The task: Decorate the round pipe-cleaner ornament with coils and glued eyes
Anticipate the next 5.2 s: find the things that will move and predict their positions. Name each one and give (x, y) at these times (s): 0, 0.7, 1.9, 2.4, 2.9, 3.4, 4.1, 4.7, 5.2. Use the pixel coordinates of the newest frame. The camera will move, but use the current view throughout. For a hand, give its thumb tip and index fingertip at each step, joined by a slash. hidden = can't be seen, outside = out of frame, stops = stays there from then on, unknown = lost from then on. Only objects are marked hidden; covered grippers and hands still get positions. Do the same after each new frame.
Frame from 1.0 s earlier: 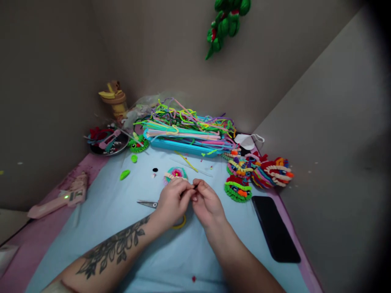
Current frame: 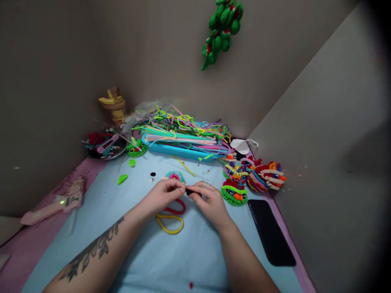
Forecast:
red and yellow scissors: (169, 216) (169, 216) (169, 216) (169, 216) (157, 213) (157, 211) (165, 204) (157, 211) (161, 215)
black pipe-cleaner coil: (188, 192) (188, 190) (146, 173) (144, 172) (145, 156) (154, 159) (168, 176) (156, 185) hidden
short black pipe-cleaner stem: hidden hidden hidden hidden (135, 158) (130, 165) (151, 178) (137, 182) (133, 161)
left hand: (187, 191)/(186, 195) (187, 189)/(187, 195) (145, 174)/(144, 177) (143, 172)/(142, 176) (137, 162)/(141, 158) (141, 166)/(141, 166) (154, 178)/(155, 183) (143, 181)/(144, 187) (130, 163)/(133, 157)
right hand: (190, 192)/(184, 187) (190, 191)/(185, 187) (192, 188)/(189, 182) (186, 193)/(181, 193) (169, 222)/(170, 214) (161, 218)/(162, 215) (176, 206)/(165, 211) (167, 209)/(161, 221) (153, 230)/(163, 223)

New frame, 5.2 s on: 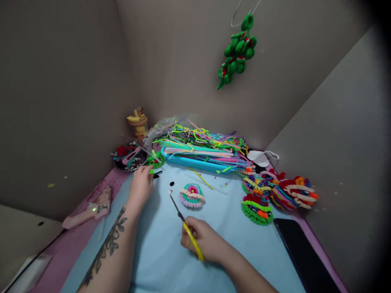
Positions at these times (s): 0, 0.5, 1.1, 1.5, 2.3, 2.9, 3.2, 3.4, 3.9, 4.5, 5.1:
red and yellow scissors: (186, 228) (174, 246) (188, 231) (188, 231) (188, 231) (188, 231) (188, 231) (188, 231) (188, 231) (178, 236) (222, 191)
black pipe-cleaner coil: hidden hidden (195, 205) (197, 208) (201, 205) (200, 203) (200, 204) (200, 204) (198, 200) (157, 170) (166, 175)
left hand: (152, 174)/(155, 168) (157, 175)/(159, 175) (198, 204)/(193, 202) (199, 208)/(193, 205) (201, 203)/(196, 199) (200, 200)/(198, 204) (201, 201)/(198, 206) (202, 202)/(199, 208) (198, 196)/(195, 201) (158, 169)/(155, 172) (168, 173)/(166, 176)
right hand: (177, 243)/(186, 237) (179, 254)/(176, 241) (201, 209)/(196, 201) (201, 210)/(196, 206) (205, 208)/(201, 204) (204, 206)/(201, 199) (204, 207)/(200, 201) (205, 206)/(200, 203) (203, 208)/(201, 199) (185, 246)/(186, 238) (228, 197)/(229, 199)

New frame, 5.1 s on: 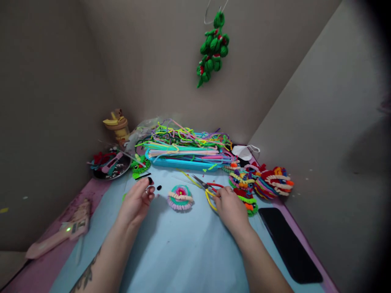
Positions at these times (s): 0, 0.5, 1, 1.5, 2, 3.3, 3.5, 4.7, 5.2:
black pipe-cleaner coil: (150, 181) (187, 209) (166, 195) (153, 185) (153, 186) (152, 189) stops
left hand: (152, 179)/(150, 182) (188, 206)/(184, 214) (192, 210)/(189, 217) (151, 184)/(152, 185) (151, 185)/(153, 184) (146, 182)/(152, 180) (147, 187)/(152, 186) (120, 188)/(128, 179) (182, 211)/(191, 206)
right hand: (216, 196)/(218, 198) (191, 210)/(187, 206) (193, 213)/(189, 213) (195, 213)/(196, 203) (195, 215)/(194, 206) (195, 217)/(191, 211) (194, 220)/(189, 215) (196, 206)/(196, 206) (201, 209)/(201, 208)

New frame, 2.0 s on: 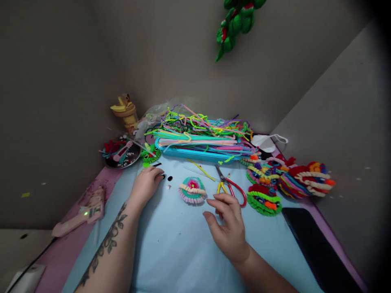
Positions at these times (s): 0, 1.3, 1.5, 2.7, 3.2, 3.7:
left hand: (161, 175)/(163, 174) (156, 172)/(162, 170) (157, 177)/(162, 176) (130, 177)/(138, 168) (194, 205)/(204, 201) (147, 182)/(155, 177)
right hand: (209, 211)/(208, 202) (209, 214)/(205, 207) (207, 216)/(202, 211) (210, 201)/(209, 200) (215, 203)/(214, 202) (210, 206)/(210, 204)

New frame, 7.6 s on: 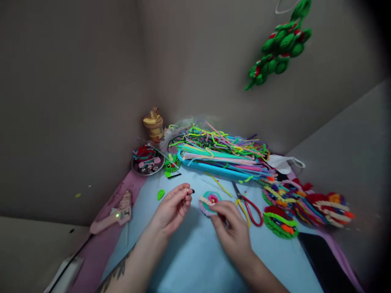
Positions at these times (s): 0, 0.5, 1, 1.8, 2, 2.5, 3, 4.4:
small white bead: hidden hidden (147, 205) (179, 205) (180, 207) hidden hidden hidden
bundle of straight pastel pipe cleaners: (218, 158) (218, 158) (218, 158) (218, 158) (218, 158) (218, 158) (218, 158) (219, 140)
left hand: (189, 190)/(186, 186) (162, 206)/(162, 204) (142, 206)/(142, 210) (180, 208)/(178, 202) (180, 210)/(179, 204) (182, 196)/(188, 196) (179, 192)/(181, 194) (180, 195)/(184, 193)
right hand: (213, 214)/(208, 210) (167, 211)/(159, 208) (157, 184)/(153, 182) (195, 212)/(191, 212) (194, 210)/(189, 210) (185, 203)/(183, 200) (222, 191)/(219, 193) (209, 162)/(206, 157)

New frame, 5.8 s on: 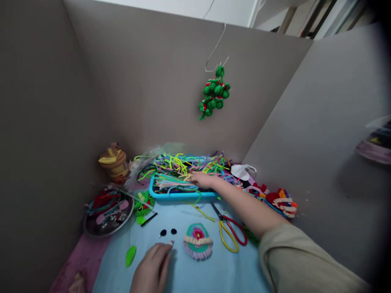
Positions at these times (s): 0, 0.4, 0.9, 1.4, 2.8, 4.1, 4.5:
blue pipe cleaner: hidden hidden hidden (201, 147) (210, 274) (219, 245) (217, 258)
left hand: (171, 256)/(176, 249) (172, 257)/(177, 252) (171, 258)/(176, 253) (170, 256)/(176, 252) (204, 281)/(204, 283) (216, 255)/(213, 246) (211, 259)/(213, 256)
right hand: (193, 185)/(183, 185) (197, 172)/(192, 171) (193, 163)/(194, 161) (208, 149)/(209, 146) (222, 278)/(215, 278) (230, 247)/(227, 248) (221, 260)/(217, 259)

